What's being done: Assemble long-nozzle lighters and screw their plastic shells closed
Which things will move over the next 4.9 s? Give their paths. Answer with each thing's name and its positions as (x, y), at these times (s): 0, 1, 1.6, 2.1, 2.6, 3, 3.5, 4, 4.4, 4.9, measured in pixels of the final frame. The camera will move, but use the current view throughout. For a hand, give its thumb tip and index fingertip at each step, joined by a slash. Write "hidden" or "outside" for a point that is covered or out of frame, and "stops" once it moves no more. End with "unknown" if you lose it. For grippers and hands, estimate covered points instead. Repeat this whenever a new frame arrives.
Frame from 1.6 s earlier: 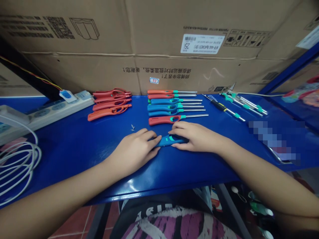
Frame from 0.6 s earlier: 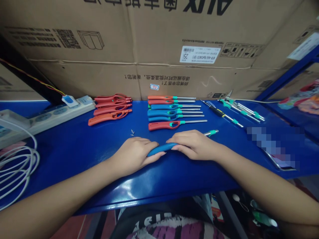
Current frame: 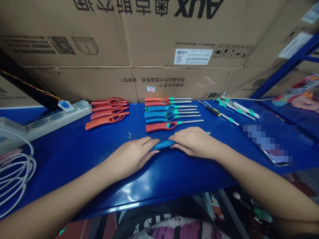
blue long-nozzle lighter: (166, 144) (167, 139) (167, 143) (171, 145) (172, 145) (175, 148) (169, 152) (169, 152) (169, 152) (175, 150)
black and yellow screwdriver: (213, 111) (213, 111) (213, 111) (213, 111) (219, 105) (183, 98) (138, 119) (138, 121) (136, 117) (177, 112)
small metal screw: hidden hidden hidden hidden hidden hidden hidden hidden (118, 136) (151, 135)
left hand: (158, 152)/(161, 143) (155, 148)/(159, 140) (155, 150)/(159, 142) (158, 153)/(161, 140) (154, 152)/(159, 144) (156, 158)/(161, 148) (158, 160)/(162, 150) (158, 160)/(162, 149) (158, 160)/(162, 148) (163, 158)/(165, 143)
right hand: (172, 146)/(170, 143) (179, 137)/(180, 138) (177, 141)/(180, 143) (185, 139)/(191, 137) (215, 105)/(220, 106) (196, 85)/(192, 91) (142, 113)/(146, 112) (144, 114)/(147, 113) (145, 110)/(147, 109) (179, 103)/(184, 104)

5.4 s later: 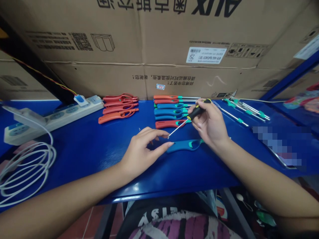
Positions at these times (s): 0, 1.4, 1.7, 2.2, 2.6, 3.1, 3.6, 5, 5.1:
blue long-nozzle lighter: (186, 145) (184, 145) (184, 145) (183, 146) (187, 145) (182, 145) (182, 146) (179, 147) (179, 147)
black and yellow screwdriver: (196, 112) (194, 119) (193, 121) (187, 115) (198, 109) (192, 117) (190, 119) (185, 123) (183, 122)
small metal screw: (168, 137) (171, 147) (172, 149) (170, 148) (169, 143) (171, 145) stops
left hand: (171, 143)/(169, 136) (170, 151)/(172, 152) (171, 152)/(172, 153) (171, 151)/(171, 148) (171, 146)/(171, 145) (171, 154)/(173, 141) (170, 153)/(173, 143) (170, 154)/(170, 148) (170, 153)/(170, 148)
right hand: (198, 102)/(200, 104) (184, 123)/(186, 103) (180, 130)/(186, 108) (175, 125)/(177, 98) (187, 113)/(195, 92) (181, 122)/(187, 100) (180, 127)/(184, 105) (178, 135)/(175, 107) (176, 134)/(175, 107)

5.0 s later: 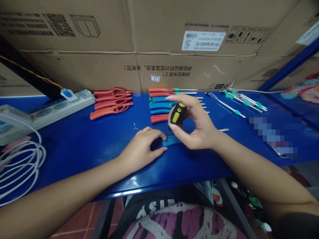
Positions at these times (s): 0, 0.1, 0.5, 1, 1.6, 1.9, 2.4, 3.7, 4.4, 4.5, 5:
black and yellow screwdriver: (177, 115) (175, 114) (173, 113) (175, 115) (173, 114) (170, 119) (181, 119) (177, 120) (174, 115) (175, 119) (174, 119)
right hand: (173, 129)/(167, 99) (171, 128)/(167, 99) (171, 126)/(164, 96) (165, 128)/(164, 100) (172, 120)/(164, 97) (173, 125)/(160, 103) (175, 122)/(166, 103) (176, 122)/(164, 107) (178, 117)/(164, 101) (175, 121)/(164, 104) (178, 123)/(161, 106)

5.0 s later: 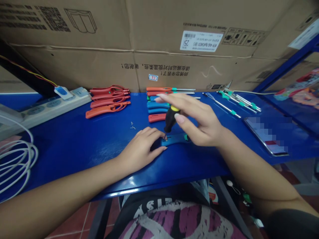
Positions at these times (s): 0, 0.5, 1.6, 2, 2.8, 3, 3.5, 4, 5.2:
right hand: (176, 122)/(159, 105) (170, 128)/(159, 108) (174, 117)/(156, 103) (173, 124)/(156, 110) (172, 122)/(158, 110) (169, 125)/(161, 112) (174, 120)/(157, 108) (171, 126)/(161, 109) (163, 127)/(156, 109)

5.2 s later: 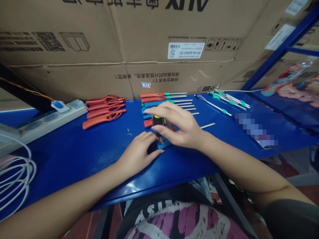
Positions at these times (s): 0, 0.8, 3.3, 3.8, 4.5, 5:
blue long-nozzle lighter: (168, 142) (175, 140) (157, 91) stops
black and yellow screwdriver: (158, 123) (211, 77) (215, 108) stops
red lighter shell half: (105, 100) (105, 100) (109, 97) (108, 86) (176, 126) (181, 131)
red lighter shell half: hidden hidden hidden (108, 90) (146, 115) (176, 134)
left hand: (162, 150)/(162, 143) (158, 151)/(162, 136) (112, 100)/(113, 96) (106, 86)/(104, 88) (174, 129)/(169, 132) (176, 137)/(179, 127)
right hand: (155, 131)/(147, 116) (202, 81)/(204, 72) (184, 110)/(179, 105) (185, 108)/(180, 103) (176, 131)/(174, 124) (184, 135)/(181, 135)

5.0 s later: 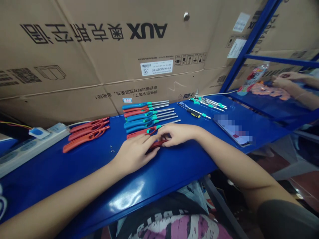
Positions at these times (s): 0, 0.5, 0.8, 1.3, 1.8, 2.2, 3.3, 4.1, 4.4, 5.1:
red lighter shell half: (158, 143) (152, 143) (149, 143) (157, 157) (152, 154) (152, 154) (152, 154) (152, 154) (143, 156) (145, 155)
red lighter shell half: (158, 145) (153, 146) (151, 146) (150, 142) stops
metal nozzle with green collar and wires: hidden hidden hidden hidden hidden hidden (202, 98) (157, 128) (154, 133) (159, 140)
left hand: (156, 149)/(159, 138) (141, 149)/(142, 144) (141, 152)/(142, 143) (139, 151)/(142, 143) (144, 157)/(147, 148) (146, 161)/(149, 151) (144, 161)/(149, 152) (138, 163)/(141, 151) (137, 153)/(139, 142) (138, 155)/(143, 147)
right hand: (165, 145)/(162, 145) (167, 145)/(165, 145) (164, 140)/(166, 139) (165, 147)/(170, 145) (167, 121)/(164, 120) (200, 103)/(199, 100) (203, 102)/(204, 99) (160, 126)/(166, 127) (155, 139)/(158, 135) (158, 142)/(165, 141)

